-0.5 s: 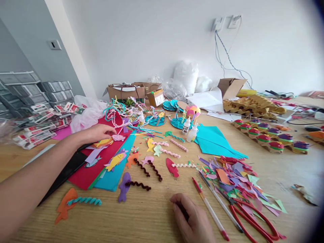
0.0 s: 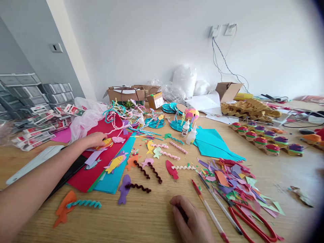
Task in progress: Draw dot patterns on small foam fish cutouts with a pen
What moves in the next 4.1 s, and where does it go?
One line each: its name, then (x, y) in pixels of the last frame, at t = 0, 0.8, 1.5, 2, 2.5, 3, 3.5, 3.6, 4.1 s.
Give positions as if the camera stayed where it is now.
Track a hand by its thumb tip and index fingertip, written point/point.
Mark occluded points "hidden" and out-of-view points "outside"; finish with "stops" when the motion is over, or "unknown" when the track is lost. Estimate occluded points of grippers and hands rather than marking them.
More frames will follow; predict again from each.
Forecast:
yellow foam fish: (106, 142) (103, 141) (114, 156) (112, 163) (113, 162) (110, 150) (104, 137) (103, 137) (104, 140)
left hand: (109, 143)/(109, 139) (108, 140)/(108, 137) (116, 155)/(124, 150) (114, 161)/(122, 158) (116, 157)/(121, 154) (111, 148)/(117, 141) (109, 134)/(111, 129) (109, 134)/(111, 129) (109, 138)/(111, 132)
right hand: (174, 204)/(170, 210) (173, 205)/(169, 209) (174, 206)/(170, 211) (173, 206)/(169, 211) (174, 207)/(170, 210) (133, 170)/(127, 167) (119, 164)/(119, 159) (120, 164)/(119, 159) (119, 162)/(118, 154)

